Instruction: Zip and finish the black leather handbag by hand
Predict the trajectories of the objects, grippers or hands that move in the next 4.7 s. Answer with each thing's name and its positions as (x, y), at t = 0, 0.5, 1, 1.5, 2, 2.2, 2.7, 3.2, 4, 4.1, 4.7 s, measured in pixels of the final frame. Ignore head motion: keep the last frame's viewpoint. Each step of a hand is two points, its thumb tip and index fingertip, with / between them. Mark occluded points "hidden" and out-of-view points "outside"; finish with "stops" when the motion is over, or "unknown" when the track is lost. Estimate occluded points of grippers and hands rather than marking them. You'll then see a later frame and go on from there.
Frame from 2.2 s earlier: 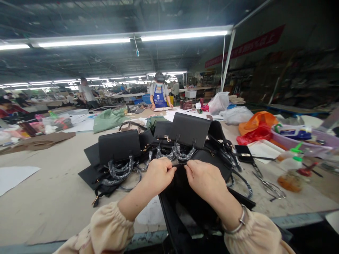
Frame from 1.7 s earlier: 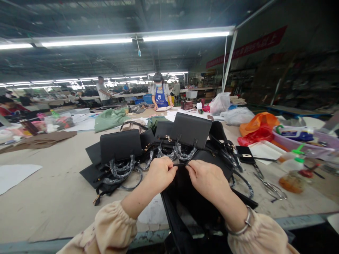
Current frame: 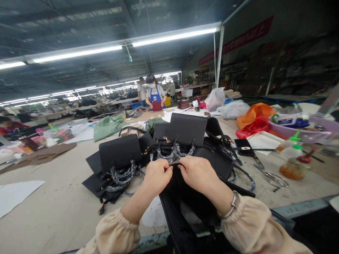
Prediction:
black leather handbag: (188, 208) (191, 211) (196, 209) (200, 215) (198, 206) (200, 201) (201, 201) (201, 200) (194, 196) (194, 196) (192, 196)
left hand: (170, 167)/(168, 174) (171, 166)/(168, 173) (171, 165)/(168, 172) (188, 162)/(185, 168) (189, 167)/(187, 170) (183, 163)/(179, 159) (183, 167)/(176, 178) (186, 168)/(176, 178) (179, 164)/(173, 173) (180, 164)/(173, 173) (179, 166)/(175, 171)
right hand: (181, 165)/(182, 168) (186, 167)/(190, 169) (226, 196)/(224, 194) (218, 195)/(220, 197) (200, 166)/(200, 171) (204, 165)/(203, 171) (207, 163)/(205, 169) (205, 163)/(203, 170) stops

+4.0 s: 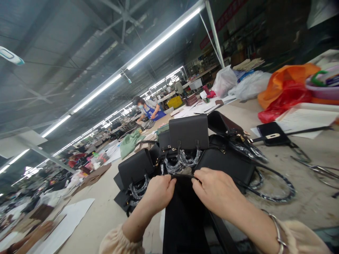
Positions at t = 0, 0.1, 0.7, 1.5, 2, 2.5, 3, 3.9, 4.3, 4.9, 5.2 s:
black leather handbag: (191, 217) (190, 217) (189, 217) (192, 224) (189, 229) (191, 235) (194, 238) outside outside (211, 238) (211, 239)
left hand: (175, 179)/(170, 189) (175, 179)/(171, 190) (176, 180)/(174, 186) (174, 188)/(173, 187) (176, 183)/(174, 182) unknown
right hand: (196, 177)/(197, 183) (197, 176)/(198, 183) (197, 177)/(198, 184) (196, 177)/(199, 186) (193, 179)/(193, 185) (196, 178)/(196, 184) (219, 245)/(206, 204) (186, 237)/(176, 218) (190, 201)/(199, 191) (193, 194)/(198, 190) (191, 190)/(200, 186)

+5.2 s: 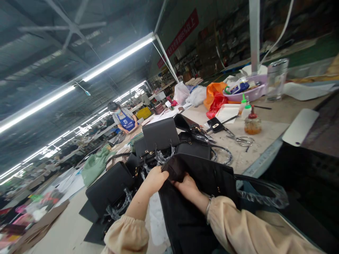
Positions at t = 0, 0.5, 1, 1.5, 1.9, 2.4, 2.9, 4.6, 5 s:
left hand: (166, 173)/(168, 178) (167, 172)/(169, 176) (165, 173)/(169, 173) (168, 175)/(170, 172) (165, 174)/(166, 172) (163, 172)/(165, 172) (165, 169)/(165, 175) (147, 161)/(162, 164) (161, 175)/(162, 170)
right hand: (173, 181)/(179, 175) (180, 183)/(181, 178) (180, 184)/(180, 174) (179, 174)/(176, 172) (180, 176)/(178, 176) (181, 177)/(178, 177) (189, 194)/(184, 196) (194, 205)/(191, 209) (193, 205)/(190, 208)

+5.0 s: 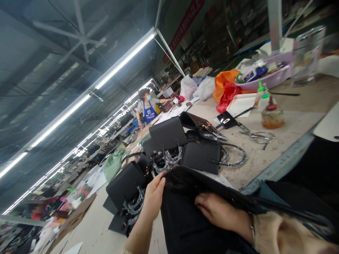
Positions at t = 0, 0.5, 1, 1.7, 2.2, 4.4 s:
black leather handbag: (200, 219) (202, 209) (198, 209) (204, 193) (206, 199) (193, 189)
left hand: (166, 178)/(167, 172) (171, 169)/(171, 171) (172, 171)/(171, 173) (174, 169)/(173, 171) (174, 169)/(171, 170) (178, 195)/(178, 192)
right hand: (200, 207)/(197, 209) (173, 167)/(170, 164) (173, 168)/(177, 167) (185, 158)/(190, 158) (185, 159)/(190, 159) (193, 216)/(178, 198)

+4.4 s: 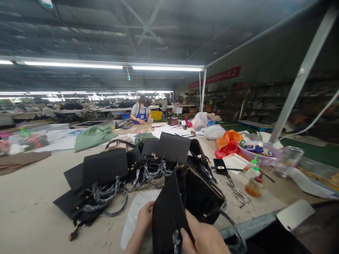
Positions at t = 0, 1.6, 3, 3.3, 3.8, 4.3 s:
black leather handbag: (183, 208) (170, 224) (183, 212) (178, 223) (175, 205) (183, 226)
left hand: (159, 207)/(157, 204) (141, 246)/(145, 207) (161, 200)/(161, 195) (167, 207)/(170, 202) (164, 190)/(162, 194) (172, 202)/(171, 205)
right hand: (186, 232)/(176, 209) outside (209, 191)/(203, 180) (190, 205)/(184, 185) (196, 205)/(189, 177) (184, 198)/(179, 194)

